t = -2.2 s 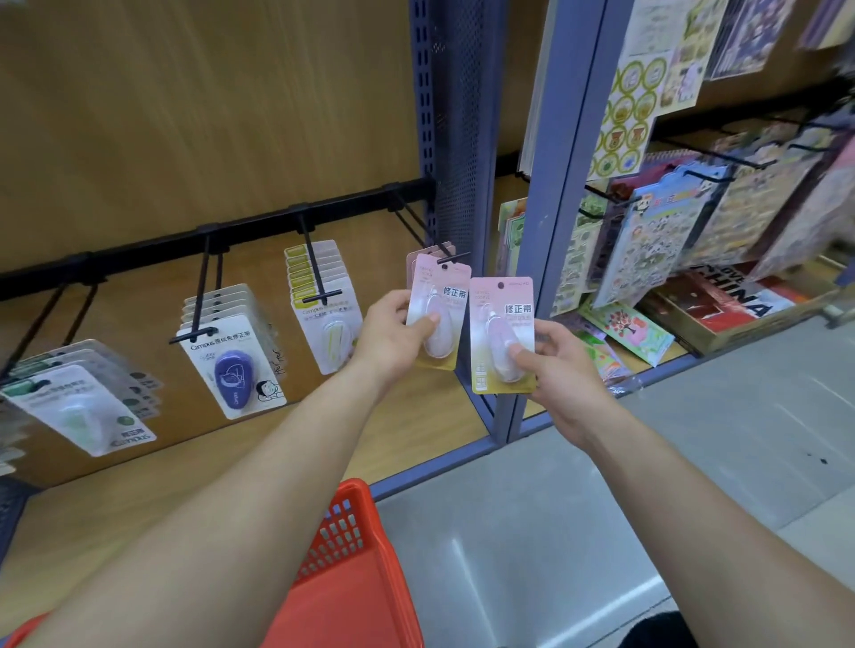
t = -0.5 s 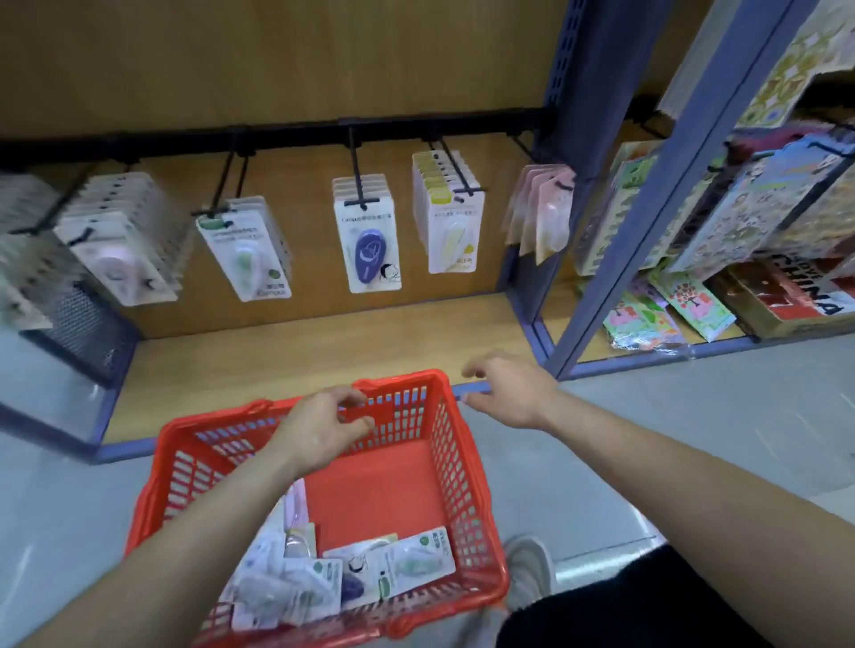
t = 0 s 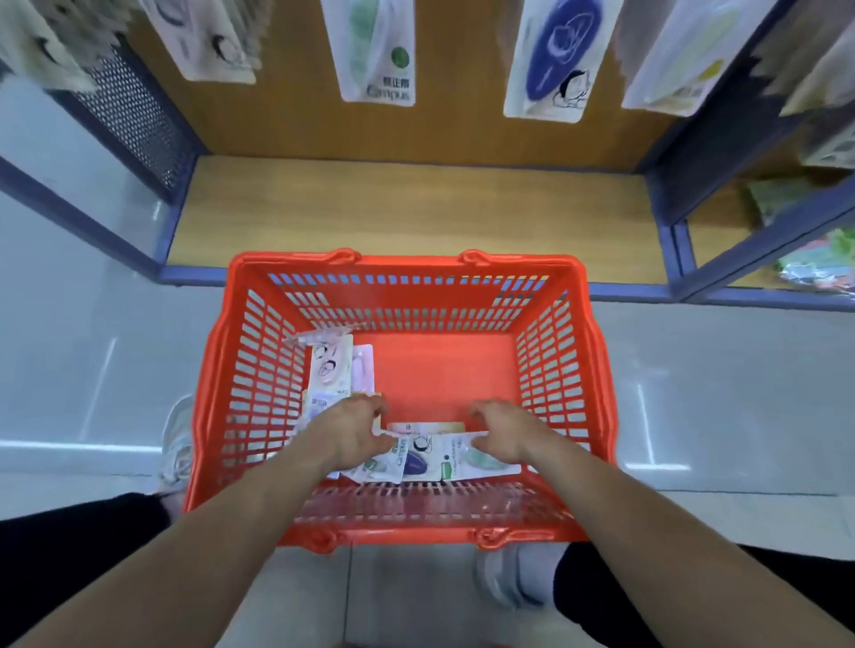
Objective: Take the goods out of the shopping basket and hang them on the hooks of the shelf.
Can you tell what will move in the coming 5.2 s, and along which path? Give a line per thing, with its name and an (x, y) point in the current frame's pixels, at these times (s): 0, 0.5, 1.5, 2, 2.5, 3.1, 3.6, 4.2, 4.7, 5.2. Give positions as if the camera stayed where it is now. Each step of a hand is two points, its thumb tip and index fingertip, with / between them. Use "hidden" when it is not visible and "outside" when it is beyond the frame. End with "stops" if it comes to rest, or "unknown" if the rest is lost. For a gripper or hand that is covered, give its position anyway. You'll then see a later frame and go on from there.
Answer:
pink and yellow correction tape pack: (427, 428) (427, 428) (427, 428) (427, 428) (427, 428) (427, 428) (427, 428) (420, 459) (447, 397) (640, 222)
green Campus correction tape pack: (381, 462) (379, 467) (397, 405) (394, 398) (392, 348) (398, 361) (400, 364) (369, 373) (365, 370) (477, 229)
green Campus correction tape pack: (481, 456) (461, 442) (436, 377) (462, 369) (466, 368) (446, 371) (423, 395) (368, 394) (362, 389) (467, 258)
purple cartoon correction tape pack: (419, 458) (419, 458) (409, 353) (435, 382) (455, 385) (452, 377) (420, 403) (362, 400) (389, 365) (448, 291)
left hand: (392, 439)/(385, 413) (412, 464)/(411, 424) (398, 363)/(405, 360) (403, 383)/(392, 370) (381, 359)/(381, 347) (394, 378)/(394, 366) (401, 385)/(391, 368) (381, 388)/(369, 372) (373, 387)/(364, 363) (473, 274)/(460, 230)
right hand: (473, 445)/(472, 417) (471, 439)/(466, 429) (438, 382)/(439, 376) (462, 368)/(471, 363) (468, 363)/(472, 359) (440, 370)/(455, 357) (421, 369)/(419, 367) (428, 463)/(431, 436) (461, 418)/(468, 399) (649, 246)/(671, 225)

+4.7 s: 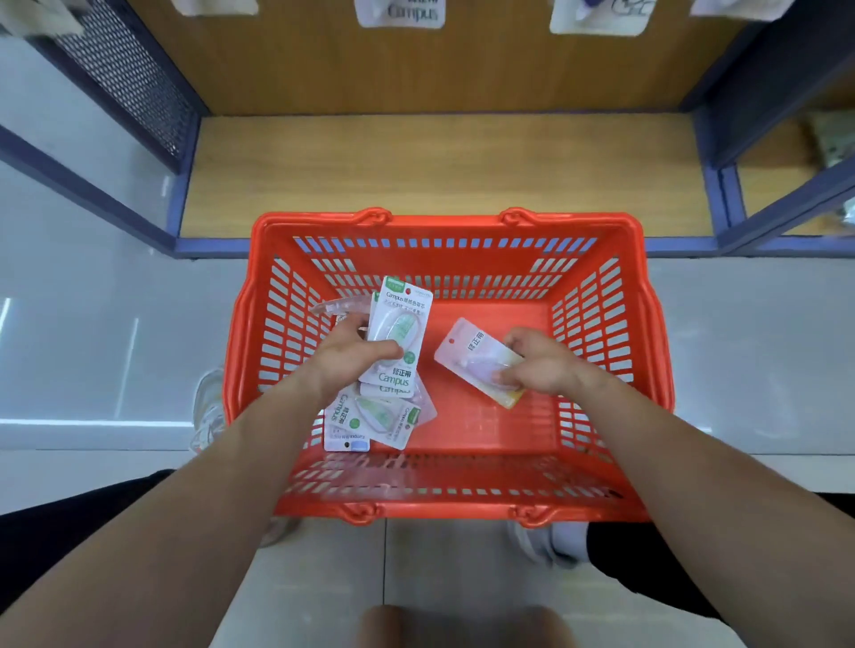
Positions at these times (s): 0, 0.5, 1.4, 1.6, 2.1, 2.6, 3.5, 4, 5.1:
pink and yellow correction tape pack: (481, 362) (767, 140) outside outside stops
green Campus correction tape pack: (397, 335) (580, 151) outside outside outside outside outside outside outside
green Campus correction tape pack: (393, 355) (517, 195) outside outside outside outside (232, 18) outside outside
purple cartoon correction tape pack: (425, 324) (495, 232) (849, 26) (848, 31) outside outside (203, 85) (244, 38) outside
left hand: (404, 353)/(392, 328) (535, 216)/(514, 165) outside outside outside outside (226, 13)/outside (262, 19)/outside outside
right hand: (495, 383)/(504, 363) (754, 171)/(784, 142) outside outside outside outside outside outside (346, 62)/(355, 20)

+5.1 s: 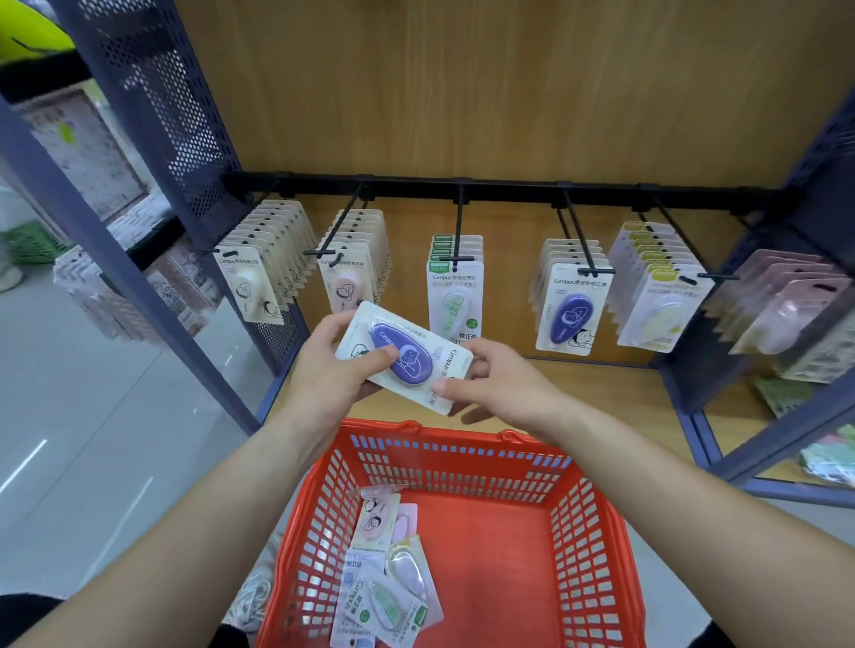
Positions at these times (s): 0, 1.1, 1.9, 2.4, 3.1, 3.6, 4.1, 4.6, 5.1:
purple cartoon correction tape pack: (405, 357) (575, 317) (574, 316) (571, 318) stops
green Campus correction tape pack: (385, 607) (385, 607) (385, 607) (385, 607) (385, 607) (385, 607) (385, 607) (406, 595) (398, 572)
pink and yellow correction tape pack: (412, 575) (412, 575) (412, 575) (412, 575) (412, 575) (412, 575) (412, 575) (414, 561) (475, 576)
left hand: (397, 351)/(377, 321) (506, 368)/(496, 343) (489, 360)/(485, 349) (542, 332)/(542, 287) (525, 403)/(528, 364) (362, 606)/(355, 577) (378, 598)/(365, 552) (388, 587)/(379, 567) (411, 556)/(398, 539)
right hand: (431, 386)/(436, 363) (594, 327)/(588, 303) (595, 325)/(598, 300) (592, 320)/(598, 300) (565, 375)/(584, 367) (453, 591)/(469, 576) (404, 603)/(417, 591) (423, 566)/(420, 561) (480, 549)/(473, 552)

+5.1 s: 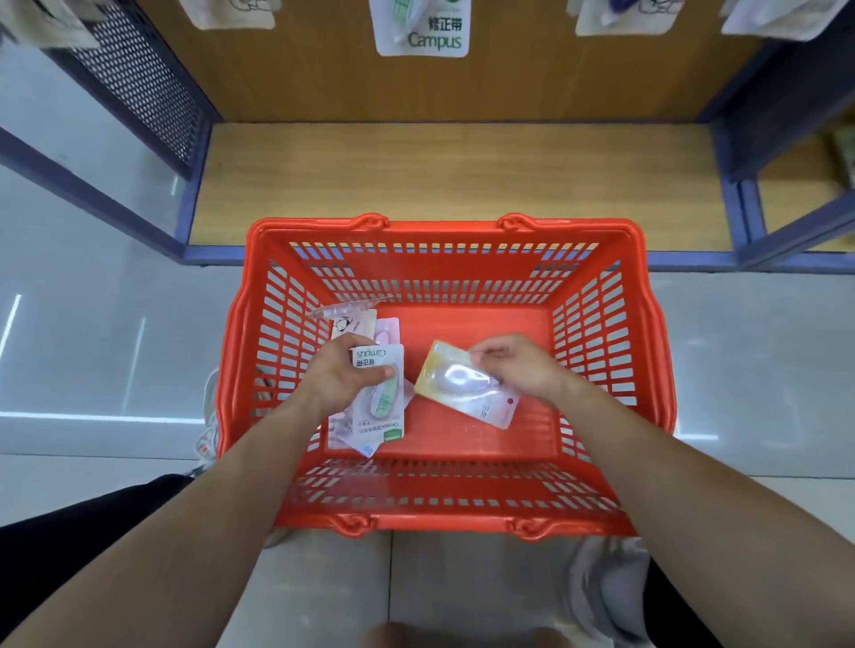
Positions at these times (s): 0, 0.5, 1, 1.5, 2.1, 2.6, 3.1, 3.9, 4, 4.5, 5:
green Campus correction tape pack: (379, 391) (414, 371) (436, 378) (419, 382) (275, 306) (221, 296) (213, 302) (215, 296) (214, 296) (244, 302) (222, 237)
pink and yellow correction tape pack: (468, 385) (469, 389) (440, 368) (443, 362) (299, 323) (254, 310) (249, 309) (251, 310) (251, 309) (280, 306) (372, 181)
white and blue correction tape pack: (359, 436) (359, 436) (359, 436) (359, 436) (369, 413) (366, 413) (385, 358) (343, 365) (354, 364) (446, 367) (771, 445)
cream pack with pink cartoon correction tape: (351, 326) (351, 326) (351, 326) (351, 326) (351, 326) (351, 326) (351, 326) (347, 325) (350, 326) (402, 330) (478, 316)
left hand: (392, 374)/(376, 359) (420, 343)/(410, 334) (439, 354)/(420, 331) (444, 382)/(437, 353) (302, 334)/(280, 297) (262, 320)/(238, 289) (259, 316)/(234, 287) (259, 315)/(235, 291) (260, 315)/(235, 290) (287, 314)/(273, 285) (421, 290)/(411, 181)
right hand: (472, 359)/(465, 363) (462, 359)/(475, 365) (455, 339)/(467, 346) (446, 349)/(459, 319) (374, 414)/(387, 372) (388, 421)/(383, 384) (392, 378)/(411, 357) (342, 368)/(354, 349) (354, 370)/(361, 352) (455, 377)/(446, 347) (672, 382)/(574, 287)

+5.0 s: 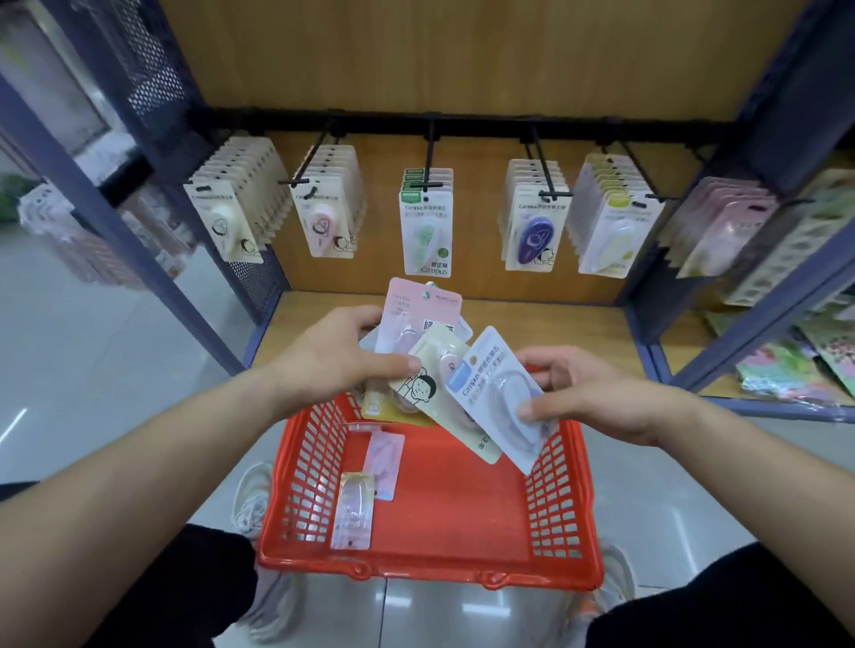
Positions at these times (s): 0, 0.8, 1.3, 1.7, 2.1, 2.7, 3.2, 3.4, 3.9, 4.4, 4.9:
green Campus correction tape pack: (381, 345) (383, 342) (413, 337) (396, 308) (396, 300) hidden hidden hidden hidden hidden hidden
pink and yellow correction tape pack: (407, 334) (412, 343) (427, 344) (411, 300) (405, 285) (383, 194) (314, 6) outside outside outside outside
white and blue correction tape pack: (505, 398) (498, 299) (468, 291) (507, 283) (490, 299) (492, 230) outside outside outside outside outside
cream pack with pink cartoon correction tape: (445, 387) (463, 354) (444, 360) (438, 309) (438, 294) (423, 215) (384, 12) outside outside outside outside
left hand: (422, 371)/(421, 335) (420, 345)/(421, 330) (458, 347)/(445, 328) (445, 311)/(424, 289) (447, 300)/(429, 269) (434, 219)/(423, 170) (390, 26)/outside outside outside outside outside
right hand: (519, 413)/(488, 380) (507, 301)/(496, 289) (475, 289)/(476, 283) (507, 280)/(507, 280) (482, 304)/(480, 283) (456, 251)/(478, 211) outside outside outside outside outside

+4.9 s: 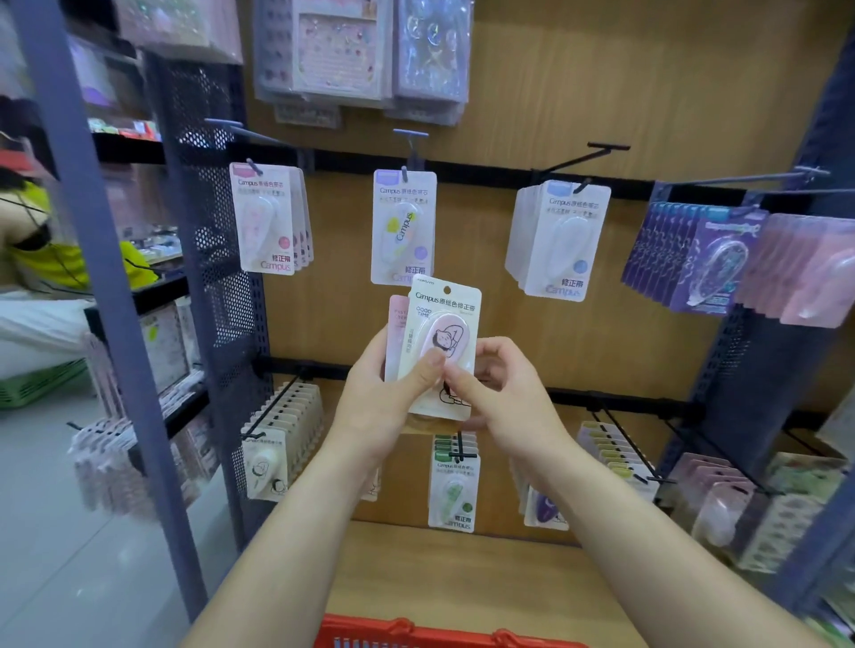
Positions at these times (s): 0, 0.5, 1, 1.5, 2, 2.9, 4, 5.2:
green Campus correction tape pack: hidden (382, 373) (413, 481) (501, 532) (516, 550) (262, 567) (249, 550) (454, 526)
pink and yellow correction tape pack: (399, 347) (390, 386) (434, 489) (522, 543) (535, 564) (283, 571) (272, 550) (511, 529)
cream pack with pink cartoon correction tape: (440, 347) (446, 360) (526, 511) (626, 546) (614, 542) (358, 499) (349, 493) (378, 489)
left hand: (442, 348)/(435, 323) (394, 380)/(394, 347) (438, 486)/(434, 458) (525, 547)/(519, 516) (541, 563)/(532, 536) (288, 567)/(282, 546) (276, 542)/(264, 522) (469, 543)/(453, 505)
right hand: (442, 363)/(459, 354) (447, 374)/(460, 364) (524, 531)/(538, 517) (621, 569)/(632, 552) (609, 564)/(615, 542) (360, 523)/(373, 500) (352, 511)/(358, 493) (518, 527)/(516, 522)

